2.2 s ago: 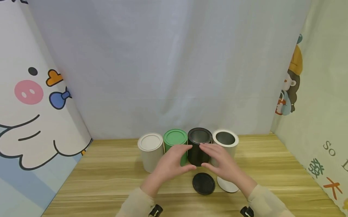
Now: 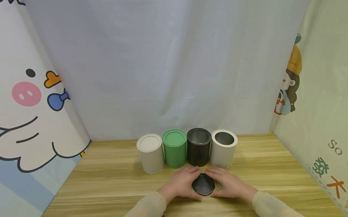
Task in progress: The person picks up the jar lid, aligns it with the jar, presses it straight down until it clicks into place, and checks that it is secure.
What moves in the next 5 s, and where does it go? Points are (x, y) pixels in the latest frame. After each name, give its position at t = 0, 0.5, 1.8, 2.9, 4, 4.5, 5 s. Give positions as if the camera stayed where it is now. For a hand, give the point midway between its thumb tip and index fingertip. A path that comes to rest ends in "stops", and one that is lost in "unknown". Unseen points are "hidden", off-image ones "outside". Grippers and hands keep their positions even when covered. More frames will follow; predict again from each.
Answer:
black round jar lid: (203, 184) (203, 184) (204, 172) (200, 142) (199, 135) stops
left hand: (198, 179) (198, 180) (197, 168) (193, 140) (192, 135) stops
right hand: (203, 178) (202, 179) (203, 168) (204, 141) (203, 134) stops

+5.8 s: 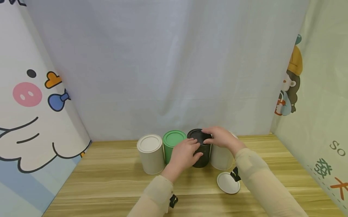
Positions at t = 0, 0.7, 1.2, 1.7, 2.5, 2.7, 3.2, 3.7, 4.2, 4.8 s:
right hand: (199, 135) (199, 136) (198, 136) (194, 136) (195, 135) (195, 136) (195, 136) (195, 136) (197, 136) (204, 145)

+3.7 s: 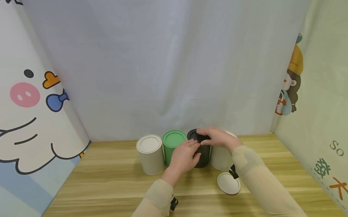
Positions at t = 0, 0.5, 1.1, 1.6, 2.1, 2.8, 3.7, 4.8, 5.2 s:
white round jar lid: (229, 183) (229, 183) (229, 183) (229, 183) (229, 183) (229, 183) (229, 183) (229, 180) (230, 172)
left hand: (197, 146) (196, 147) (200, 150) (210, 164) (218, 175) (220, 178) (219, 183) (217, 181) (218, 172)
right hand: (195, 136) (197, 136) (204, 145) (216, 160) (224, 172) (227, 177) (226, 179) (226, 177) (227, 170)

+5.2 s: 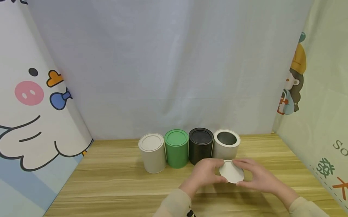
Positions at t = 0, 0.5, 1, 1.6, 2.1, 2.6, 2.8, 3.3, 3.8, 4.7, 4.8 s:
white round jar lid: (232, 171) (232, 159) (230, 146) (229, 138) stops
left hand: (220, 171) (222, 157) (220, 146) (218, 142) (217, 143) (219, 142) (221, 145) unknown
right hand: (229, 169) (230, 158) (232, 146) (233, 137) (230, 135) (230, 135) (230, 135) (228, 136) (227, 137) (223, 137) (223, 137)

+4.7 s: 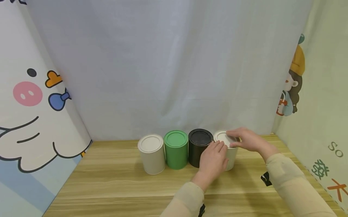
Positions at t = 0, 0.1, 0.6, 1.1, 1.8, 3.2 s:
left hand: (221, 149) (221, 150) (222, 150) (217, 147) (217, 147) (202, 162)

